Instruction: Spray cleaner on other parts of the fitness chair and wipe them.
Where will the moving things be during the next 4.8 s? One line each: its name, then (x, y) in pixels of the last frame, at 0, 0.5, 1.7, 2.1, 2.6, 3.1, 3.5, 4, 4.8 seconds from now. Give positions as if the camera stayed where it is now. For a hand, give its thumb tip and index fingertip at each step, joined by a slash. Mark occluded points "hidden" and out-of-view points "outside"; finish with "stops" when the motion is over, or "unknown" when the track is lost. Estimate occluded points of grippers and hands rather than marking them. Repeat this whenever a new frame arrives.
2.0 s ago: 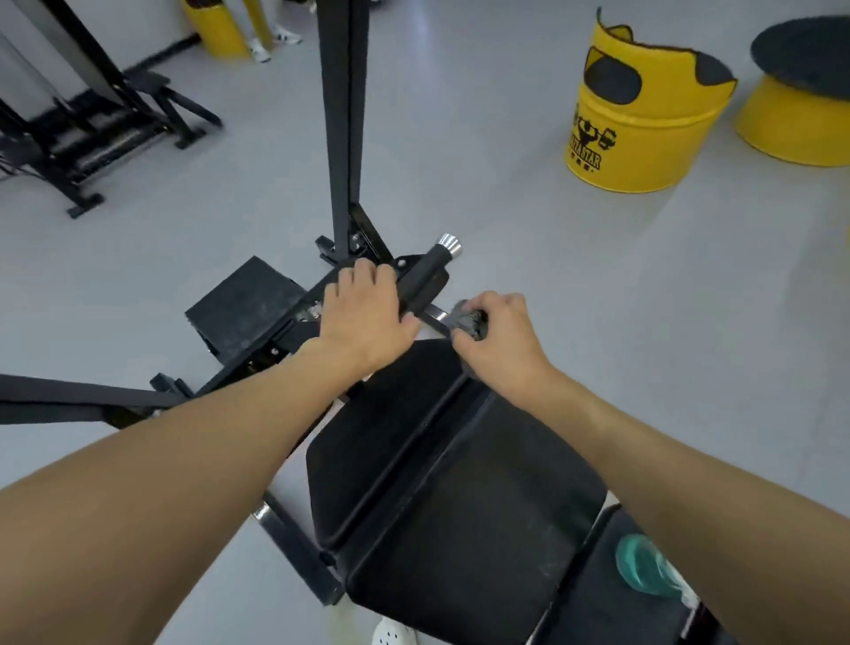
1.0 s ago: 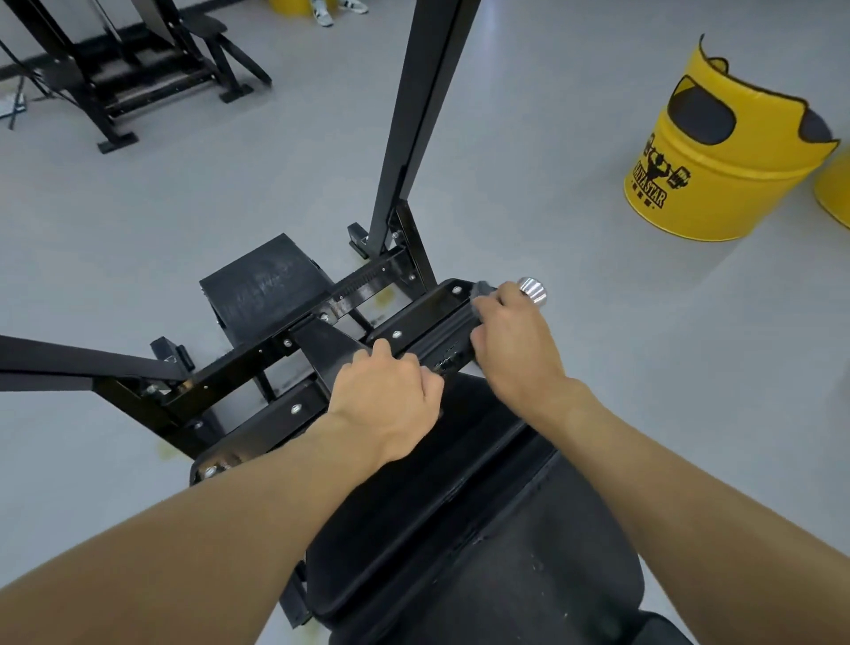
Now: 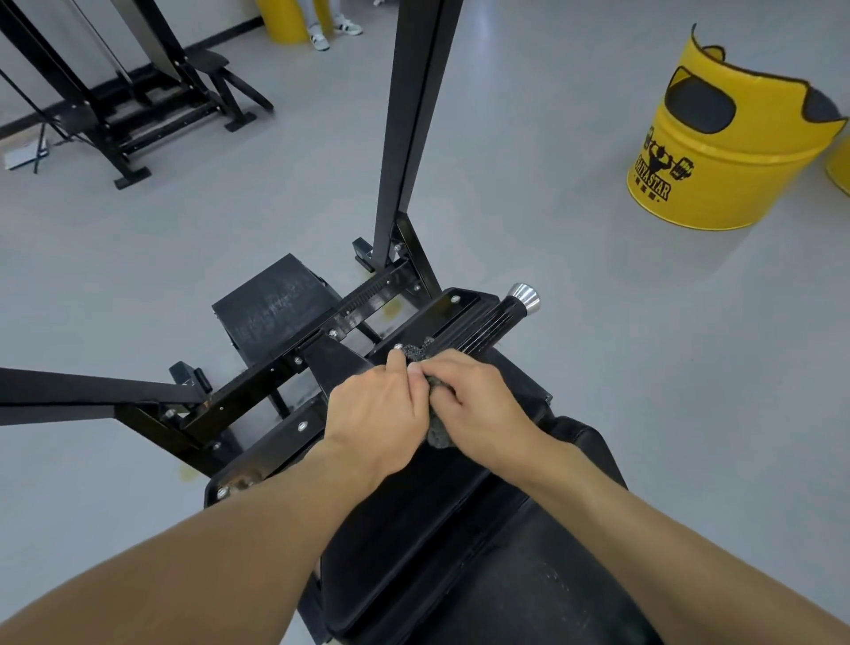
dark grey cleaning cloth: (433, 399) (499, 341) (506, 368) (466, 398) (498, 358) (511, 360) (462, 411) (503, 280) (465, 315)
left hand: (415, 361)/(402, 377) (422, 364)/(406, 368) (423, 368)/(408, 359) (424, 367)/(410, 369) stops
right hand: (434, 379)/(402, 381) (516, 338)/(496, 335) (504, 366)/(493, 347) (464, 387)/(452, 378) (497, 345)/(491, 333) (504, 359)/(498, 335) (457, 410)/(449, 403) (509, 310)/(500, 296) (477, 360)/(460, 340)

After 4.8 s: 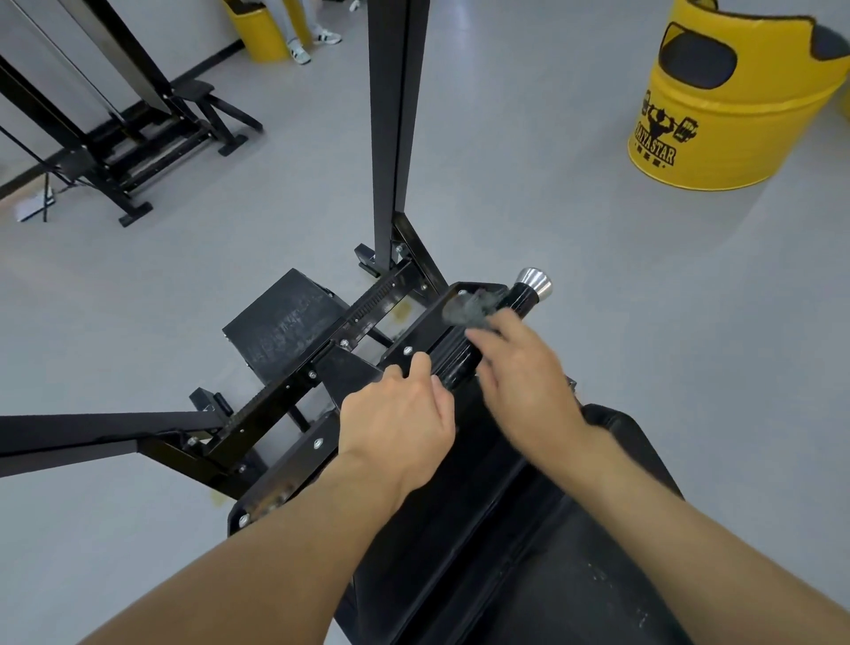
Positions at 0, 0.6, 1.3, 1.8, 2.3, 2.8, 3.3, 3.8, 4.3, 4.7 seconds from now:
dark grey cleaning cloth: (473, 309) (518, 340) (480, 387) (460, 520) (342, 462) (322, 460) (249, 526) (254, 637) (287, 635) (341, 568)
left hand: (436, 371)/(423, 375) (434, 371)/(419, 371) (433, 369)/(422, 375) (346, 468)/(346, 430) (284, 605)/(270, 592) (284, 621)/(269, 589) (270, 635)/(256, 624) outside/(250, 628) (273, 618)/(262, 611) (274, 616)/(276, 560)
right hand: (491, 355)/(471, 336) (525, 340)/(507, 336) (490, 367)/(472, 355) (440, 500)/(434, 492) (342, 491)/(352, 465) (325, 502)/(335, 475) (266, 562)/(265, 528) (253, 619)/(220, 611) (307, 588)/(272, 624) (348, 538)/(326, 550)

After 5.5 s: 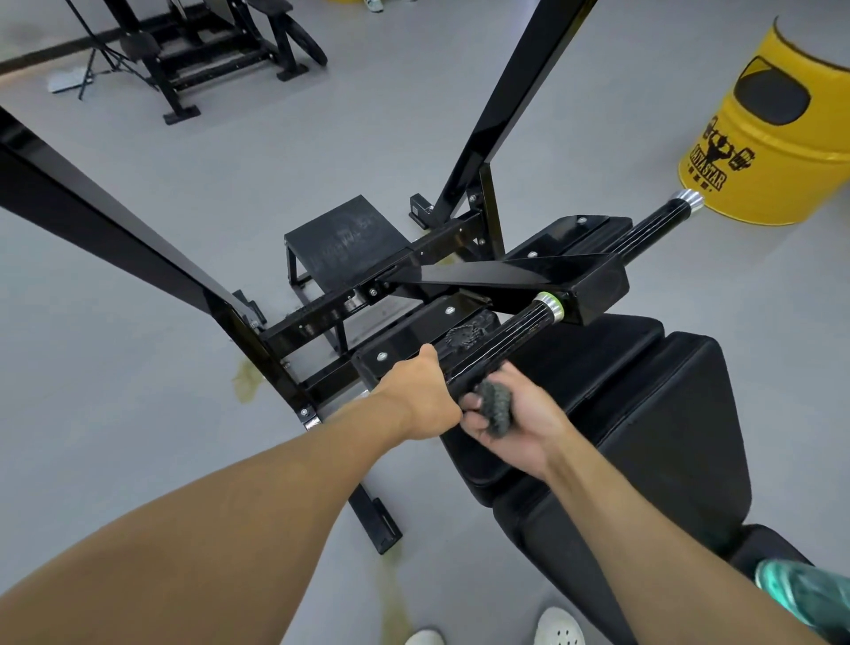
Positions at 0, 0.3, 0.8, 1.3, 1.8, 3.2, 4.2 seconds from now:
dark grey cleaning cloth: (494, 404) (530, 383) (540, 367) (451, 359) (455, 360) (491, 402) (638, 364)
left hand: (448, 411)/(435, 368) (443, 410)/(435, 369) (446, 411)/(435, 367) (453, 408)/(435, 372) (447, 403)/(433, 376) (456, 407)/(436, 371) (544, 431)/(532, 400)
right hand: (479, 384)/(474, 362) (510, 368)/(511, 352) (552, 365)/(530, 334) (453, 390)/(427, 394) (450, 389)/(429, 382) (497, 378)/(486, 382) (651, 355)/(635, 335)

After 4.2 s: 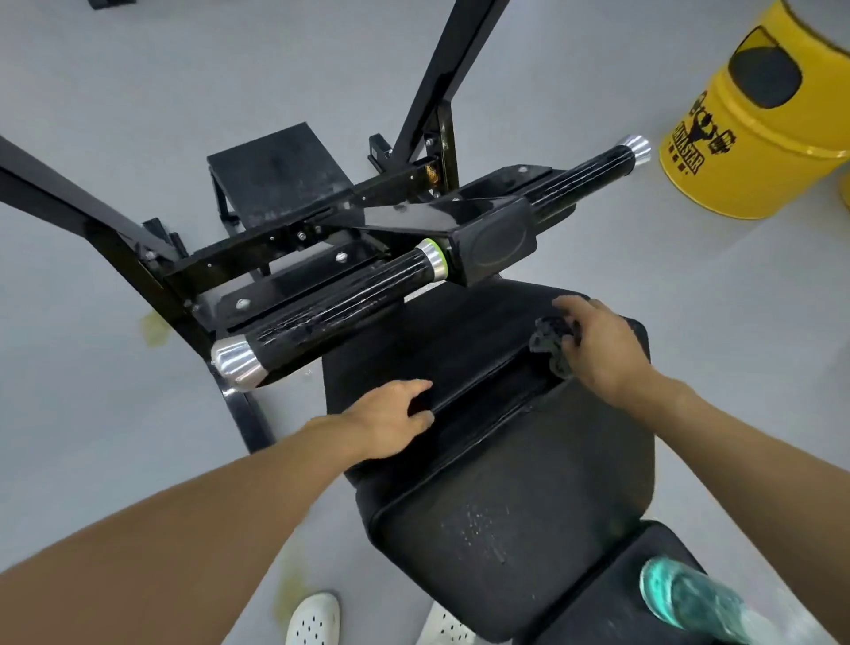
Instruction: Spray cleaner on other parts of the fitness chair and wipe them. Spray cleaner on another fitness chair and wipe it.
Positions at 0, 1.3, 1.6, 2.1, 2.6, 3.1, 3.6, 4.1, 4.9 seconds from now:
dark grey cleaning cloth: (551, 343) (477, 386) (343, 523) (441, 444) (619, 322) (562, 390) (378, 542) (590, 597) outside
green spray bottle: (697, 601) (697, 601) (697, 601) (697, 601) (697, 601) (697, 601) (697, 601) (697, 601) (720, 628)
left hand: (431, 411)/(430, 374) (390, 403)/(415, 384) (409, 364)/(419, 380) (448, 373)/(457, 371) (499, 412)/(501, 371) (475, 380)/(485, 396) (431, 419)/(448, 448) (582, 538)/(605, 516) (787, 634)/(798, 587)
right hand: (566, 334)/(554, 310) (495, 386)/(481, 382) (362, 558)/(340, 536) (454, 475)/(429, 442) (638, 339)/(626, 314) (565, 411)/(569, 378) (387, 572)/(363, 537) (604, 613)/(599, 574) outside

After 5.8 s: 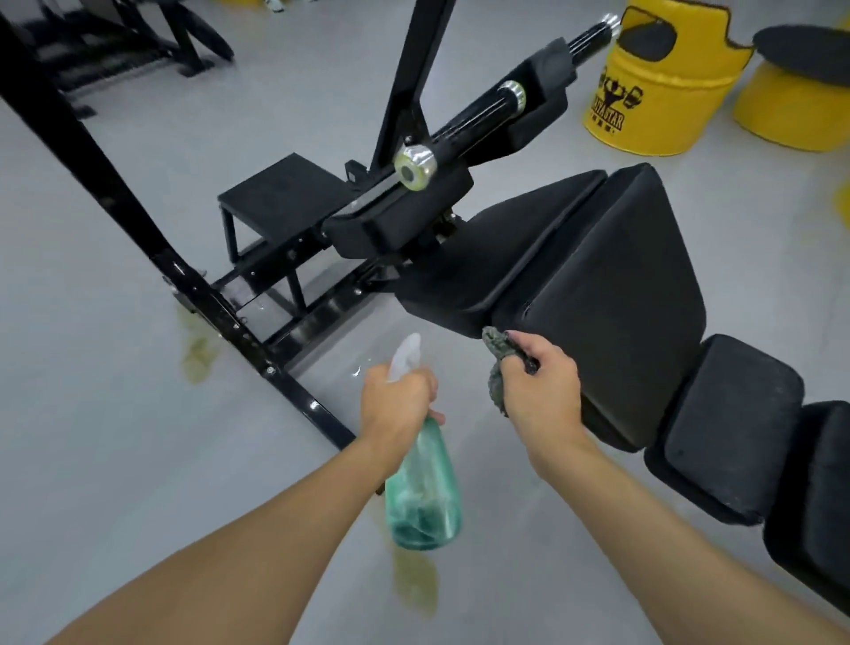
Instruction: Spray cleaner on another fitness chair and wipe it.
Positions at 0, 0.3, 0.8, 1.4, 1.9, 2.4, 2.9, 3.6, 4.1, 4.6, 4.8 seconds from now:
dark grey cleaning cloth: (503, 363) (503, 385) (633, 487) (799, 636) outside outside outside outside outside outside outside
green spray bottle: (420, 468) (424, 468) (516, 558) (641, 622) outside outside outside outside stops
left hand: (433, 393)/(432, 387) (428, 394)/(427, 378) (570, 493)/(568, 480) (729, 618)/(718, 596) outside outside outside outside outside outside outside
right hand: (505, 357)/(494, 330) (511, 386)/(497, 360) (644, 485)/(634, 453) (814, 633)/(807, 613) outside outside outside outside outside outside outside

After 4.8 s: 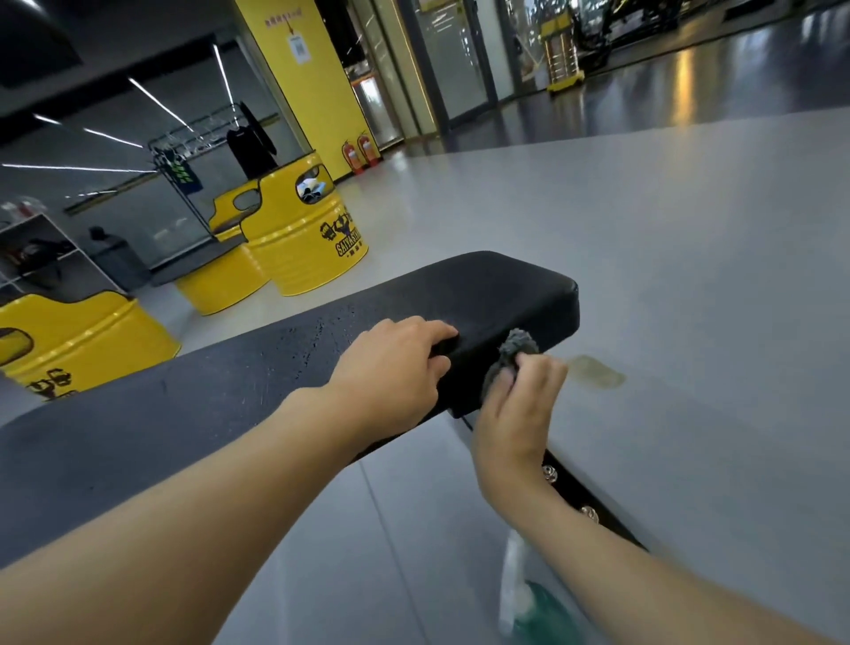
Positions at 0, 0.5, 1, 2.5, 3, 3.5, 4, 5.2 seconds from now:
dark grey cleaning cloth: (511, 355) (486, 356) (461, 365) (224, 500) (57, 582) outside outside outside
left hand: (443, 351)/(457, 324) (354, 376)/(386, 362) (234, 461)/(262, 414) outside outside outside outside unknown
right hand: (510, 371)/(507, 363) (495, 367)/(493, 355) (463, 378)/(462, 374) (232, 515)/(235, 503) (60, 610)/(66, 596) outside outside outside

